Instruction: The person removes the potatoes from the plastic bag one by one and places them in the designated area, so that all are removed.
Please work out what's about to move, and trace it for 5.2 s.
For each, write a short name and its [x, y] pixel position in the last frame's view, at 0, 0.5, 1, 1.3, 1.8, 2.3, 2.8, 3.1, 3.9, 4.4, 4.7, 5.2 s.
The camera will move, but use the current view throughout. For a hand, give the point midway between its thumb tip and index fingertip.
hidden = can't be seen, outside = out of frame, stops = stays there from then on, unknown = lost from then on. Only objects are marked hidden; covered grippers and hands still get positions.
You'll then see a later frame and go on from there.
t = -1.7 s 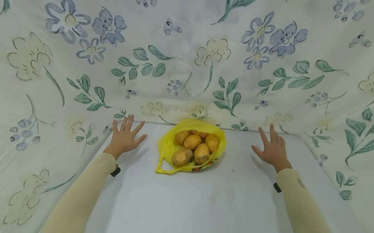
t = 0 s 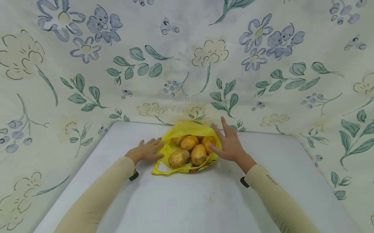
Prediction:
right hand: [201, 134] [187, 140] [181, 143] [179, 145] unknown

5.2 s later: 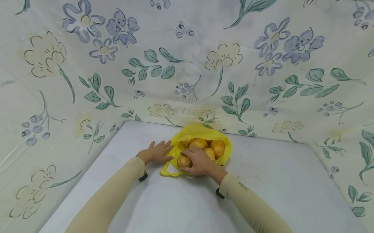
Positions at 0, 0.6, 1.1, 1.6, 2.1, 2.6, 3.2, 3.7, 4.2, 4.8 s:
yellow-brown potato: [186, 161] [184, 162] [183, 163] [182, 163] [182, 162] [180, 165] stops
right hand: [170, 160] [169, 162] [170, 163] [170, 164] [168, 162] [167, 168] [167, 165] [166, 166] [166, 165] [166, 162]

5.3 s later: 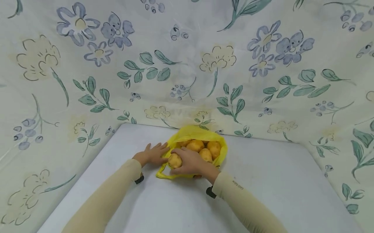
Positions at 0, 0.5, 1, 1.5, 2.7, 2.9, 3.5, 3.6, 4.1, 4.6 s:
yellow-brown potato: [176, 161] [178, 162] [178, 162] [178, 162] [188, 155] [191, 153] [198, 148] [199, 147] [207, 140] [216, 136]
right hand: [161, 162] [164, 162] [163, 163] [164, 163] [174, 154] [176, 154] [183, 149] [184, 148] [191, 140] [199, 135]

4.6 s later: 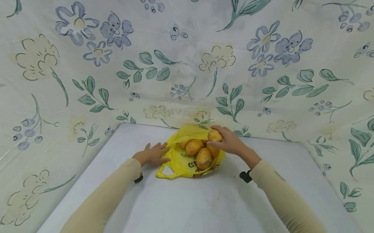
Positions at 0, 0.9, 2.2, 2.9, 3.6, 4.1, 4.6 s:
yellow-brown potato: [216, 136] [230, 132] [238, 136] [235, 141] [235, 145] stops
right hand: [199, 135] [214, 129] [224, 136] [222, 140] stops

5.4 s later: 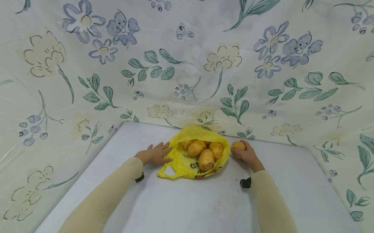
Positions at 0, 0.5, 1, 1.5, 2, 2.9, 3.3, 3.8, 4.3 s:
right hand: [226, 144] [233, 141] [253, 133] [255, 136] [252, 135] [238, 131] [229, 133] [223, 135] [217, 136]

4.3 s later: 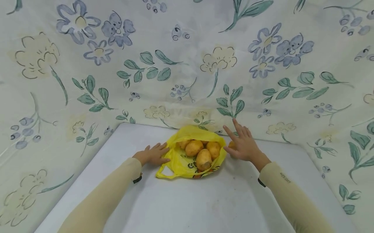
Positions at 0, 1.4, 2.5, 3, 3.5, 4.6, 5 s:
yellow-brown potato: [203, 159] [203, 159] [203, 159] [202, 162] [199, 166] [197, 170] [196, 171]
right hand: [214, 136] [193, 151] [187, 155] [187, 156] [183, 163] [180, 168] [181, 170]

